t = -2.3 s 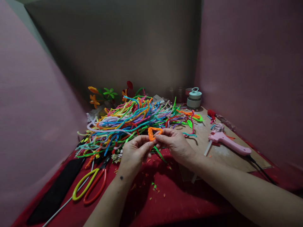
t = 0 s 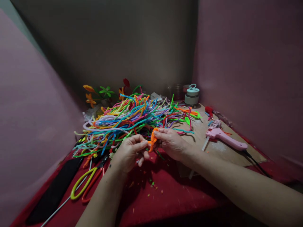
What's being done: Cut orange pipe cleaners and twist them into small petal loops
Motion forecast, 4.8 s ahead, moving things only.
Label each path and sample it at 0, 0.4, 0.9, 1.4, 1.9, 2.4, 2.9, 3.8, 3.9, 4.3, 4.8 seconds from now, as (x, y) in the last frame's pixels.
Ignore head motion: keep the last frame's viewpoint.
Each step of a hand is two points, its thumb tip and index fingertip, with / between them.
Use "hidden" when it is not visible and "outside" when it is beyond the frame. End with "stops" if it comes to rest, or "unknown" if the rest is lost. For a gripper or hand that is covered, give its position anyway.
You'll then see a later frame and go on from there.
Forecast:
orange pipe cleaner petal loop: (153, 137) (154, 136) (154, 137) (150, 134) (145, 143) (146, 142) (147, 144) (148, 144) (148, 144) (149, 142) (151, 137)
left hand: (150, 142)/(145, 146) (154, 140)/(151, 136) (157, 144)/(153, 149) (151, 139)/(147, 137) (146, 138)/(146, 143) (147, 140)/(147, 145) (144, 138)/(148, 140) (148, 139)/(150, 142) (149, 139)/(149, 144) (150, 141)/(152, 142) (153, 144)/(152, 140)
right hand: (153, 133)/(154, 138) (152, 133)/(155, 138) (153, 132)/(156, 135) (149, 138)/(151, 142) (146, 148)/(150, 154) (146, 149)/(152, 155) (146, 149)/(154, 154) (148, 150)/(154, 155) (147, 151)/(154, 155) (149, 150)/(153, 153) (152, 144)/(154, 145)

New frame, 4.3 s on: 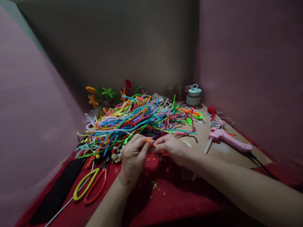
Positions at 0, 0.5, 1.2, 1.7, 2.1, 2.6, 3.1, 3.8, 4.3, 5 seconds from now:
orange pipe cleaner petal loop: (151, 143) (154, 138) (153, 140) (150, 141) (149, 140) (157, 130) (159, 130) (163, 125) (159, 130) (154, 135)
left hand: (152, 142)/(155, 143) (156, 145)/(154, 141) (154, 141)/(152, 146) (154, 141)/(153, 144) (151, 137)/(151, 141) (156, 141)/(157, 139) (163, 144)/(162, 147) (159, 141)/(157, 146) (162, 140)/(163, 140) (154, 140)/(151, 140)
right hand: (151, 151)/(155, 154) (154, 145)/(156, 146) (153, 148)/(156, 150) (153, 152)/(154, 154) (148, 148)/(153, 152) (155, 134)/(154, 133) (156, 135)/(158, 136) (161, 126)/(163, 128) (156, 136)/(159, 136) (154, 140)/(156, 142)

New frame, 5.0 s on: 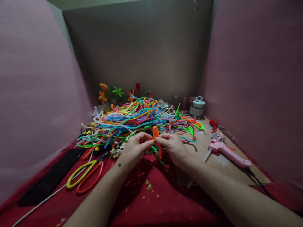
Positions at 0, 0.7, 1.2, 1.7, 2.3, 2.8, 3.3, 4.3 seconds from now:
orange pipe cleaner petal loop: (156, 135) (154, 140) (153, 141) (151, 140) (150, 141) (152, 145) (156, 137) (158, 139)
left hand: (155, 140)/(152, 140) (154, 141)/(154, 143) (154, 140)/(152, 142) (156, 143)/(155, 143) (157, 143)/(153, 145) (149, 136)/(149, 138) (154, 140)/(153, 143) (153, 141)/(151, 145)
right hand: (155, 139)/(157, 142) (153, 146)/(157, 149) (152, 147)/(156, 151) (153, 149)/(154, 151) (151, 152)/(152, 155) (151, 151)/(154, 154) (153, 141)/(157, 144) (156, 145)/(158, 148)

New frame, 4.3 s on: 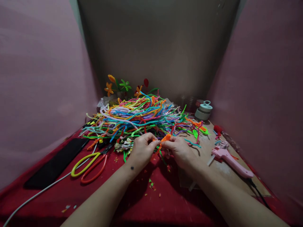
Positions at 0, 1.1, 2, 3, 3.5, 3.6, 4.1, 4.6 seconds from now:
left hand: (159, 141)/(158, 145) (161, 146)/(160, 150) (156, 135)/(160, 140) (162, 145)/(168, 150) (159, 146)/(161, 151) (155, 147)/(158, 149) (157, 137)/(161, 147) (161, 145)/(166, 153)
right hand: (162, 145)/(164, 149) (161, 142)/(160, 144) (166, 137)/(168, 140) (164, 140)/(163, 141) (162, 143)/(163, 146) (162, 143)/(164, 147) (163, 142)/(162, 143) (163, 144)/(164, 147)

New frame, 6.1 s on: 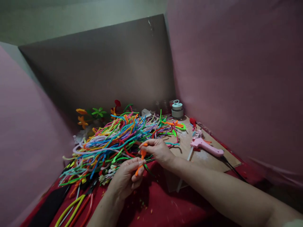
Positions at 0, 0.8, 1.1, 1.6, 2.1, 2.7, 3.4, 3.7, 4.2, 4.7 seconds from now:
orange pipe cleaner petal loop: (143, 157) (164, 119) (168, 120) (170, 124) stops
left hand: (145, 160)/(143, 165) (164, 123)/(163, 127) (168, 123)/(170, 123) (166, 121)/(167, 123) (158, 126)/(158, 128) (83, 151)/(85, 150) (117, 155)/(120, 152) (130, 153)/(131, 147) stops
right hand: (141, 147)/(139, 148) (124, 203)/(137, 194) (129, 186)/(140, 185) (130, 183)/(139, 182) (135, 178)/(141, 183) (135, 177)/(147, 182) (135, 178)/(144, 184) (145, 154)/(140, 156) (144, 142)/(142, 142) (138, 144)/(141, 143)

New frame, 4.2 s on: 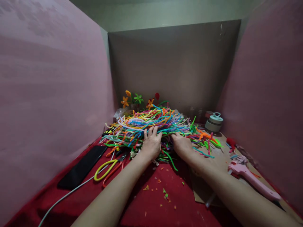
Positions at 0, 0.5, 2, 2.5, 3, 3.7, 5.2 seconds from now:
long orange pipe cleaner: hidden hidden (165, 115) (166, 118) (165, 120) (166, 119) (166, 143)
left hand: (160, 142)/(163, 134) (161, 142)/(163, 136) (159, 136)/(155, 125) (159, 136)/(157, 124) (160, 135)/(157, 125) (165, 135)/(164, 124) (141, 124)/(145, 122)
right hand: (175, 139)/(172, 138) (169, 138)/(170, 139) (168, 115)/(168, 114) (168, 120)/(166, 121) (167, 116)/(168, 117) (197, 109)/(196, 110) (193, 132)/(189, 131)

